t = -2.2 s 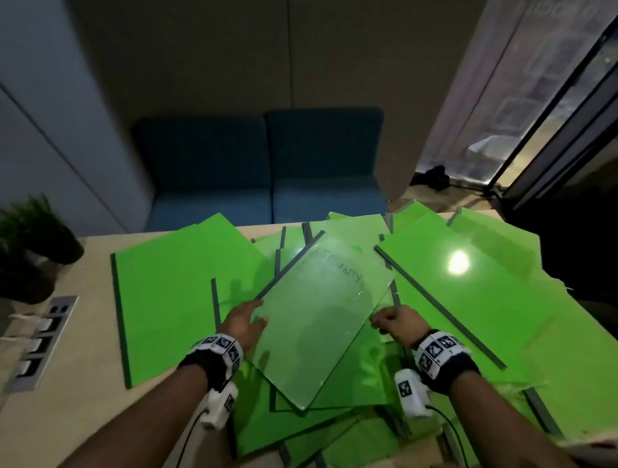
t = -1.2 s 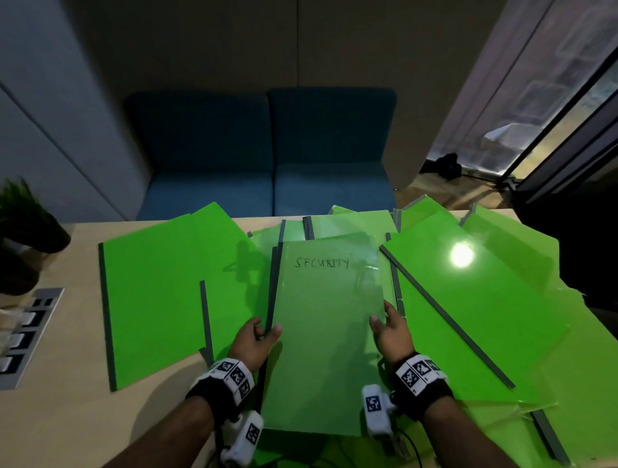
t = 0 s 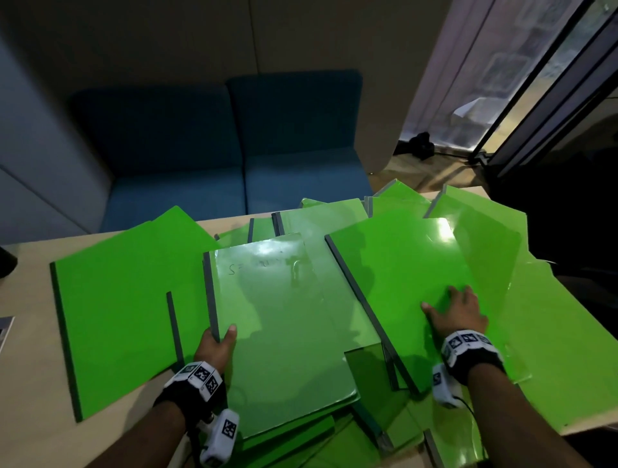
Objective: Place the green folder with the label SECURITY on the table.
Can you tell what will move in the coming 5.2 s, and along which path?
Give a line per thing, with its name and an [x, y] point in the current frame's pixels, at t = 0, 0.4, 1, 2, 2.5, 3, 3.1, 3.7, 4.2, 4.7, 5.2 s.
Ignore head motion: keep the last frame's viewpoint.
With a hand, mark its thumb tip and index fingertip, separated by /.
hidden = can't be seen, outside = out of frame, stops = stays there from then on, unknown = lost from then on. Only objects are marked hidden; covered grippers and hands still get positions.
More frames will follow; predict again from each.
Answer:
bright green folders with grey spines: [410, 294] [413, 302] [405, 296] [283, 325] [268, 345] [274, 353] [277, 352] [283, 353] [283, 359] [272, 368] [273, 371]
left hand: [235, 325]/[222, 334] [235, 325]/[224, 333] [235, 325]/[223, 334] [222, 351]/[221, 335] [229, 358]/[210, 344] [237, 372]/[215, 343] [238, 363]/[207, 329] [240, 295]/[216, 272] [232, 273]/[221, 267] [224, 311]/[188, 292] [232, 339]/[208, 334]
right hand: [422, 302]/[451, 287] [439, 314]/[477, 312] [452, 300]/[471, 284] [328, 327]/[333, 304] [310, 322]/[330, 309] [319, 314]/[327, 291] [315, 294]/[324, 273] [295, 270]/[298, 256] [294, 275]/[299, 248] [300, 311]/[317, 279] [300, 314]/[319, 278]

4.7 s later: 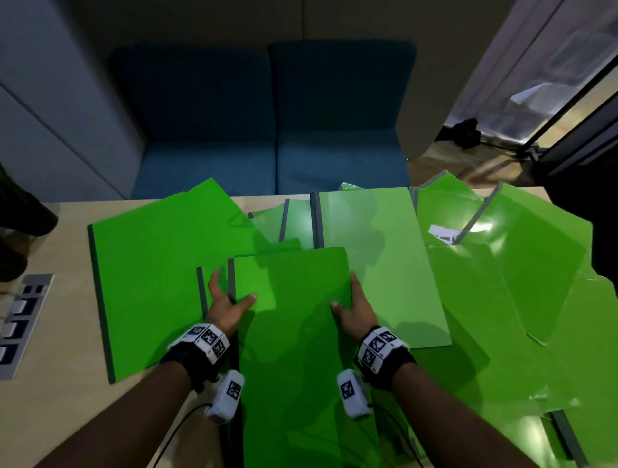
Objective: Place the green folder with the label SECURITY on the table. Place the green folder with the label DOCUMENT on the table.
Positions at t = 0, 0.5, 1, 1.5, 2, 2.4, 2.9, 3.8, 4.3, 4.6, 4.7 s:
bright green folders with grey spines: [299, 357] [300, 362] [278, 354] [259, 359] [261, 362] [258, 363] [256, 362] [214, 378] hidden hidden hidden
pale green folders with dark spines: [380, 262] [380, 262] [369, 266] [374, 268] [394, 257] [363, 323] [357, 328] [298, 327] [277, 347] [282, 358] [275, 362]
left hand: [256, 295]/[220, 271] [263, 326]/[237, 315] [236, 314]/[217, 308] [212, 326]/[192, 324] [210, 335]/[187, 338] [210, 336]/[187, 337] [210, 338]/[185, 339] [199, 318]/[197, 329] [210, 332]/[186, 300] [221, 328]/[202, 298] [213, 309]/[194, 290]
right hand: [333, 304]/[353, 272] [333, 307]/[356, 271] [403, 279]/[436, 264] [425, 277]/[439, 266] [438, 254]/[453, 242] [402, 293]/[422, 283] [381, 294]/[414, 293] [328, 305]/[355, 290] [291, 270]/[319, 235] [287, 255]/[291, 252] [285, 259]/[285, 254]

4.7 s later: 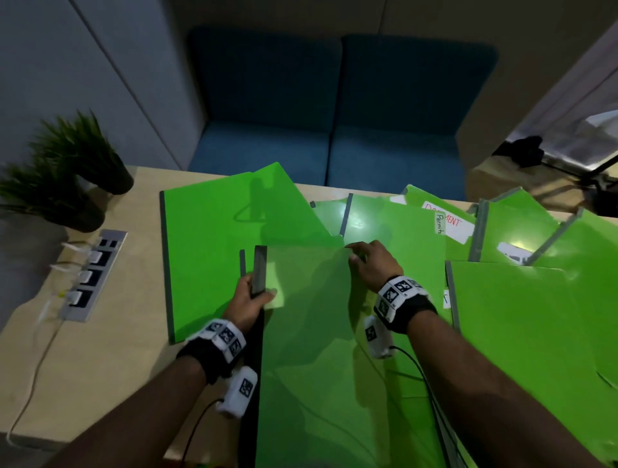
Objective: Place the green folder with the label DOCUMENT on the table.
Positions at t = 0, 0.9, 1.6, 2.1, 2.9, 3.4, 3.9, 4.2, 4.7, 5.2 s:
pale green folders with dark spines: [317, 352] [321, 358] [245, 348] [268, 333] [286, 330] [289, 346] [299, 451] hidden hidden hidden
plain green folder with grey spine: hidden hidden [317, 301] [372, 287] [387, 286] [469, 210] [329, 317] [321, 337] [317, 352] [320, 351]
light green folder with small white label: [406, 241] [406, 241] [406, 241] [406, 241] [423, 195] [551, 59] [351, 202] [341, 221] hidden hidden
left hand: [275, 290]/[258, 269] [285, 291]/[277, 287] [194, 298]/[182, 302] [220, 279]/[207, 284] [242, 278]/[224, 285] [247, 286]/[234, 291] [268, 279]/[264, 283] [287, 300]/[275, 287] [282, 293]/[265, 261] [290, 261]/[274, 235]
right hand: [350, 253]/[347, 248] [366, 277]/[379, 272] [313, 316]/[346, 302] [404, 276]/[426, 261] [418, 273]/[442, 254] [530, 199]/[536, 178] [376, 307]/[395, 287] [367, 268]/[397, 243] [352, 263]/[357, 246] [372, 260]/[387, 251]

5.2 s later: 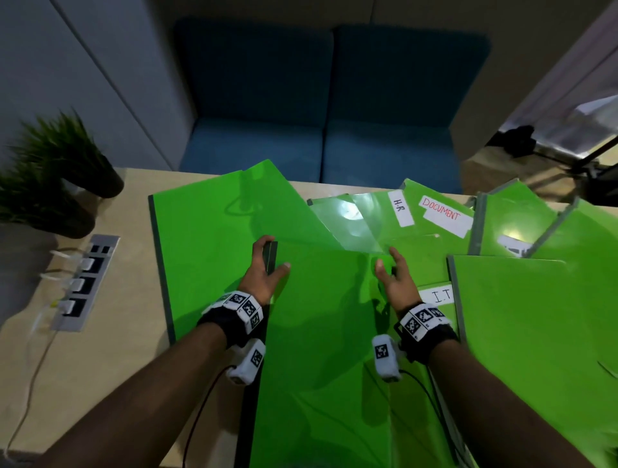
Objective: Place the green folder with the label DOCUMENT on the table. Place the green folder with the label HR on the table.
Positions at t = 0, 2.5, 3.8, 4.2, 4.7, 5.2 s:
plain green folder with grey spine: [323, 352] [398, 296] hidden hidden hidden hidden
vivid green folder with grey spine: [208, 251] [263, 233] [375, 296] [386, 312] [387, 305] [383, 303]
vivid green folder: [285, 207] [302, 300] hidden hidden hidden hidden
light green folder with grey spine: hidden [318, 338] [318, 338] [298, 257] [293, 256] [259, 242]
left hand: [290, 262]/[273, 235] [247, 273]/[231, 280] [330, 324]/[305, 291] [304, 296]/[273, 283] [273, 267]/[265, 266] [201, 223]/[197, 220]
right hand: [373, 258]/[388, 248] [444, 280]/[453, 276] [430, 277]/[440, 284] [423, 297]/[449, 285] [432, 296]/[458, 288] [420, 287]/[451, 273]

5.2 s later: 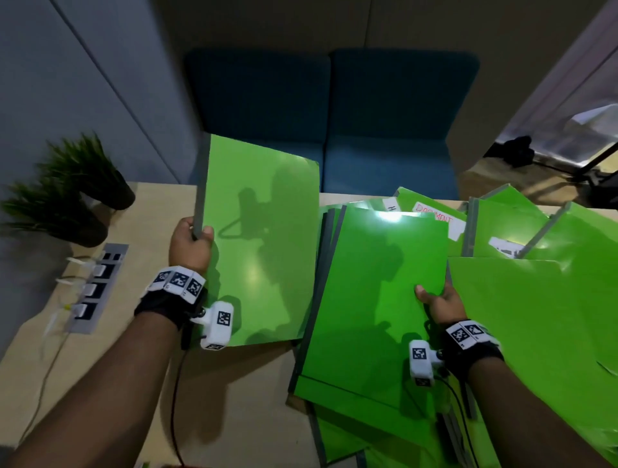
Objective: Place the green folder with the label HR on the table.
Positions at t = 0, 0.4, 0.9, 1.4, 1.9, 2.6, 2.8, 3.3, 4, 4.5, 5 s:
vivid green folder with grey spine: [379, 304] [379, 313] [424, 291] [357, 223] [335, 232] hidden hidden hidden hidden hidden hidden
light green folder with grey spine: [259, 246] [266, 226] [346, 314] [346, 343] [336, 346] [351, 349] [354, 351] [356, 352] [346, 337] [298, 349] [235, 347]
lime green folder with grey spine: hidden hidden hidden [422, 257] [422, 257] [422, 257] [422, 257] [422, 257] [422, 257] [422, 257] [392, 307]
left hand: [205, 228]/[202, 225] [216, 199]/[211, 196] [299, 279]/[294, 275] [289, 242]/[272, 230] [291, 258]/[280, 223] [324, 253]/[310, 248] [326, 252]/[316, 242] [315, 309]/[303, 302] [303, 309]/[276, 285] [266, 326]/[252, 340] [194, 328]/[169, 348]
right hand: [414, 287]/[445, 274] [414, 292]/[441, 284] [422, 273]/[436, 287] [383, 296]/[407, 293] [361, 292]/[383, 280] [385, 258]/[392, 253] [386, 257]/[395, 246] [403, 332]/[420, 310] [390, 311]/[414, 289] [331, 314]/[358, 284] [342, 335]/[345, 311]

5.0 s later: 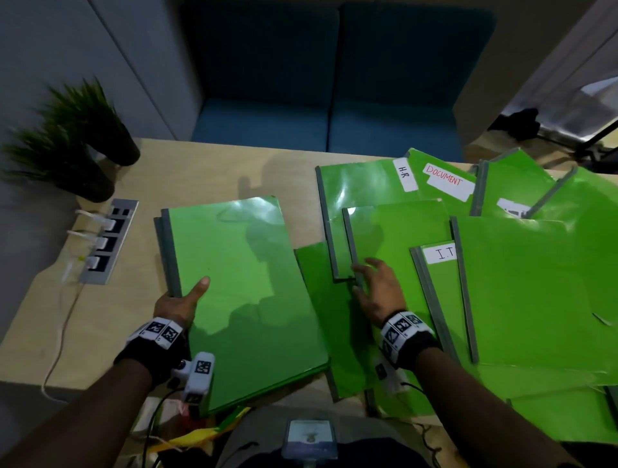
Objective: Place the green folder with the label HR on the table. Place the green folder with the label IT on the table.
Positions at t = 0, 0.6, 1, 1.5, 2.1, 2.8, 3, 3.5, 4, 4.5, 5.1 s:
light green folder with grey spine: [246, 299] [242, 301] [232, 297] [233, 292] [234, 289] [213, 218] [212, 224] [217, 227] [215, 228] [200, 214] [329, 182]
lime green folder with grey spine: [398, 265] [350, 289] [352, 287] [380, 231] [350, 237] [252, 308] [246, 322] [247, 320] [237, 321] [225, 313] [334, 278]
green folder labelled HR: [369, 188] [369, 188] [369, 188] [369, 188] [335, 166] hidden hidden hidden hidden hidden hidden
darker green folder with grey spine: [338, 323] [338, 323] [338, 323] [338, 323] [338, 323] [338, 323] [338, 323] [357, 319] [364, 317] [371, 265] [530, 289]
left hand: [209, 277]/[184, 298] [203, 279]/[176, 301] [195, 271]/[170, 291] [194, 271]/[174, 287] [193, 268]/[173, 285] [155, 276]/[171, 289] [182, 282]/[184, 293] [201, 292]/[180, 299] [200, 297]/[184, 305] [190, 280]/[175, 302] [308, 250]/[297, 257]
right hand: [353, 287]/[355, 265] [370, 284]/[400, 257] [373, 279]/[409, 255] [390, 220]/[424, 210] [378, 205]/[393, 197] [289, 269]/[295, 252] [282, 280]/[289, 263] [355, 270]/[355, 250] [385, 294]/[410, 268] [426, 240]/[441, 225] [593, 268]/[615, 258]

